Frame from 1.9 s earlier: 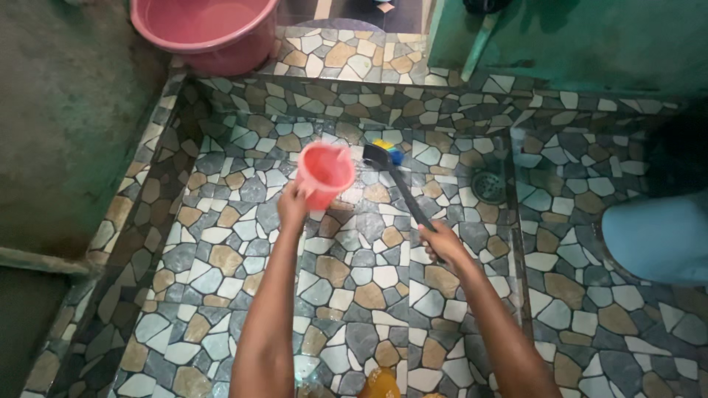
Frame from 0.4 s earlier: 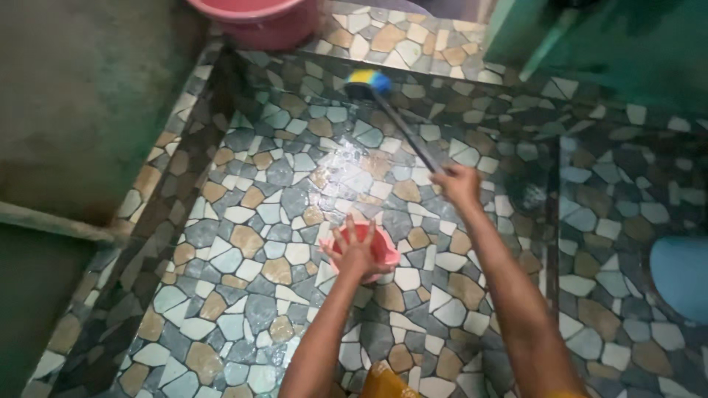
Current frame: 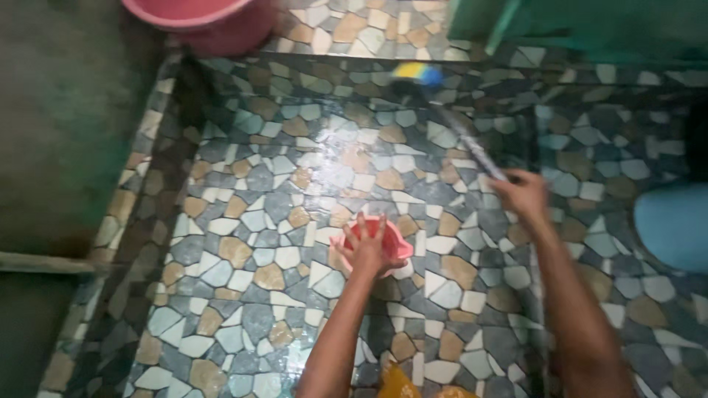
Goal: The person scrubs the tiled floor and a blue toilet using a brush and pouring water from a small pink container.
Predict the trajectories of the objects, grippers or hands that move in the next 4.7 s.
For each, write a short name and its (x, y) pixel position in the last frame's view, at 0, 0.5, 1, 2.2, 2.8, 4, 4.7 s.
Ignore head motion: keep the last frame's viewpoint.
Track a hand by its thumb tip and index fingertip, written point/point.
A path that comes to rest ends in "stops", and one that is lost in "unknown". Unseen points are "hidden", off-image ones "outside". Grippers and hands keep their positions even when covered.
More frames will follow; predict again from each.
small pink plastic mug: (372, 247) (386, 245) (393, 248) (400, 250) stops
long black-handled scrub brush: (456, 125) (501, 139) (510, 154) (548, 158) (560, 155) (527, 117) (477, 154)
left hand: (406, 269)/(384, 216) (413, 273)/(400, 218) (424, 274)/(405, 219) (415, 287)/(413, 222) (417, 285)/(412, 221) (418, 281)/(410, 219) (419, 278)/(410, 217)
right hand: (490, 184)/(495, 177) (535, 189)/(541, 185) (542, 199)/(542, 200) (569, 204)/(587, 197) (575, 218)/(580, 219) (527, 153)/(523, 161) (478, 204)/(476, 203)

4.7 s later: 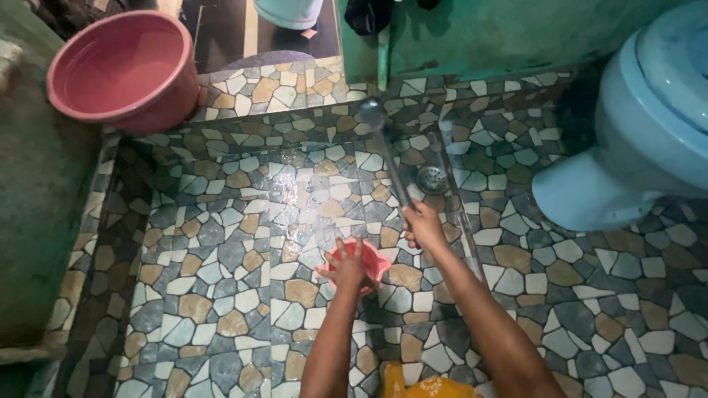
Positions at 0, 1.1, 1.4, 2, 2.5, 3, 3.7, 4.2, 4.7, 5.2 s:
small pink plastic mug: (357, 265) (354, 265) (356, 265) (351, 264) (353, 266) (354, 267) (354, 268) (351, 265) (284, 300) (247, 310)
long black-handled scrub brush: (391, 164) (405, 138) (404, 132) (427, 129) (456, 113) (434, 172) (425, 180) (398, 203) (361, 196) (222, 249)
left hand: (381, 288)/(359, 235) (379, 289)/(356, 235) (380, 287)/(356, 236) (377, 289)/(354, 236) (377, 291)/(355, 237) (380, 290)/(357, 236) (381, 290)/(358, 238) (377, 284)/(353, 237) (314, 311)/(278, 274) (275, 318)/(238, 279)
right hand: (404, 204)/(404, 204) (444, 181)/(452, 169) (435, 149)/(440, 138) (463, 137)/(462, 131) (486, 122)/(489, 113) (456, 215)/(466, 204) (432, 217)/(440, 218) (431, 237)/(438, 225) (408, 227)/(405, 213) (274, 267)/(269, 251)

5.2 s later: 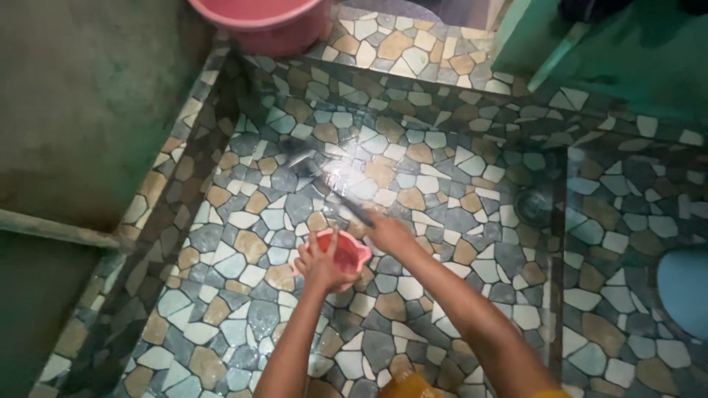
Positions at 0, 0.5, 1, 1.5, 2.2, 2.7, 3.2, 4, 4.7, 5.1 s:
small pink plastic mug: (336, 259) (314, 251) (272, 269) (266, 273) (260, 275) (259, 276) (265, 270) (284, 281) (148, 276) (137, 301)
long black-handled scrub brush: (329, 189) (455, 183) (302, 166) (276, 134) (249, 120) (252, 92) (394, 137) (284, 174) (239, 297) (367, 183)
left hand: (359, 278)/(337, 226) (339, 273)/(317, 222) (296, 290)/(272, 240) (291, 293)/(270, 241) (284, 296)/(267, 243) (284, 294)/(266, 243) (291, 288)/(268, 239) (261, 298)/(259, 297) (125, 286)/(135, 301) (116, 308)/(117, 312)
right hand: (371, 228)/(369, 210) (437, 232)/(443, 234) (338, 182)/(355, 179) (310, 151)/(330, 151) (253, 150)/(260, 147) (289, 141)/(282, 119) (436, 178)/(425, 155) (325, 204)/(318, 187) (313, 306)/(295, 286) (384, 220)/(391, 208)

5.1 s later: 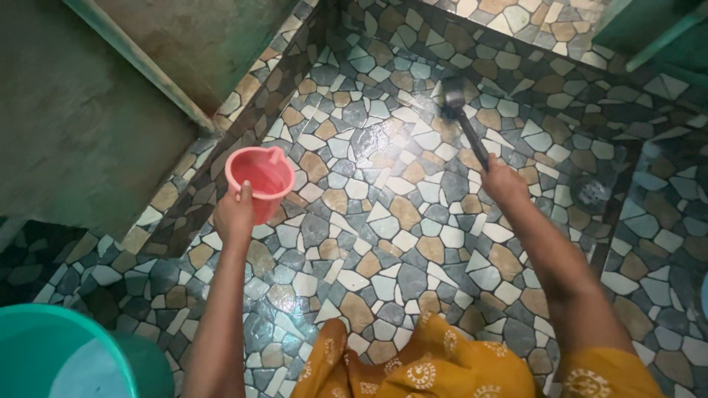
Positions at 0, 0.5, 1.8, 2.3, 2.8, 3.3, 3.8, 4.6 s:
small pink plastic mug: (261, 182) (269, 187) (212, 187) (166, 210) (178, 206) (258, 182) (312, 183) (400, 186)
long black-handled scrub brush: (469, 133) (379, 202) (296, 230) (284, 196) (444, 117) (384, 215) (369, 263) (447, 190)
left hand: (248, 182)/(242, 188) (254, 183)/(249, 191) (170, 180)/(185, 194) (113, 197)/(130, 208) (129, 192)/(143, 204) (224, 159)/(227, 176) (284, 164)/(282, 182) (380, 173)/(375, 190)
right hand: (478, 171)/(485, 163) (446, 240)/(432, 224) (373, 246)/(355, 231) (345, 227)/(332, 212) (453, 171)/(460, 156) (439, 256)/(436, 241) (442, 297)/(439, 285) (482, 242)/(491, 242)

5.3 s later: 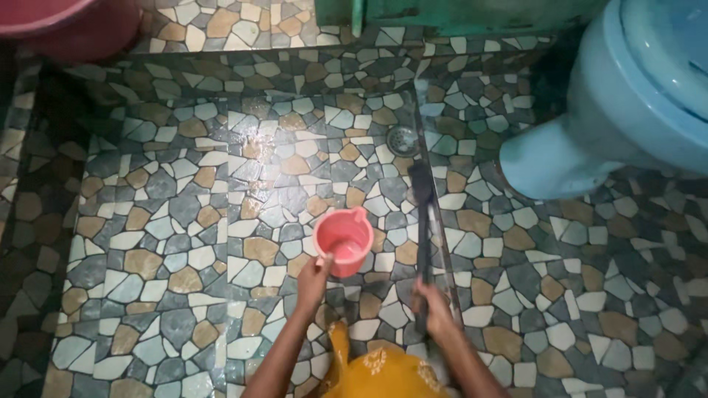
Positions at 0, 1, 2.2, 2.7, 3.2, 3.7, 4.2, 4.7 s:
small pink plastic mug: (343, 241) (349, 251) (346, 244) (349, 246) (349, 247) (348, 249) (353, 242) (325, 246)
long black-handled scrub brush: (424, 238) (401, 190) (405, 188) (397, 145) (395, 146) (399, 176) (419, 237) (372, 216)
left hand: (328, 256)/(326, 265) (359, 279)/(314, 237) (353, 274)/(309, 229) (359, 275)/(315, 230) (357, 280)/(313, 232) (356, 280)/(311, 233) (361, 275)/(317, 230) (332, 266)/(306, 251)
right hand: (418, 275)/(418, 281) (396, 232)/(396, 236) (410, 230)/(403, 234) (383, 190)/(379, 191) (394, 177)/(389, 185) (400, 213)/(394, 222) (424, 277)/(419, 280) (398, 243)/(402, 240)

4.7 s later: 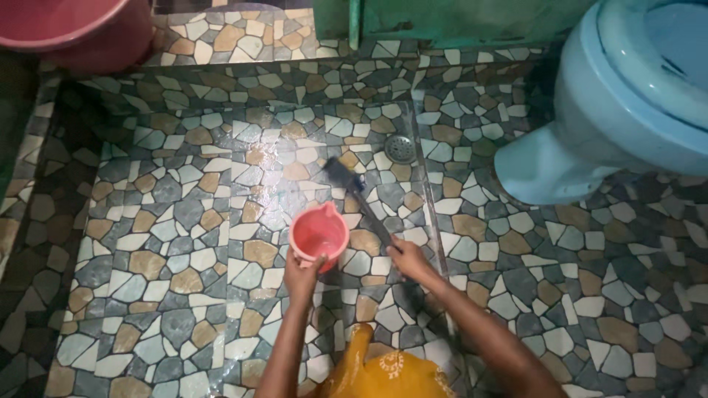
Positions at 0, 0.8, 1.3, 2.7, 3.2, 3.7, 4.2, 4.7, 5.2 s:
small pink plastic mug: (319, 237) (337, 126) (225, 176) outside outside outside (123, 291) (123, 286) (115, 311)
long black-handled scrub brush: (367, 212) (378, 226) (361, 219) outside outside (139, 343) (269, 252) (224, 309) (333, 177)
left hand: (325, 256)/(300, 241) (359, 166)/(368, 143) (262, 189)/(233, 162) outside outside outside (162, 278)/(137, 277) (124, 271)/(115, 278) (94, 309)/(94, 319)
right hand: (392, 239)/(396, 238) (391, 244)/(387, 243) (373, 244)/(369, 244) outside outside (214, 328)/(194, 308) (320, 266)/(320, 252) (279, 310)/(269, 297) (338, 212)/(346, 195)

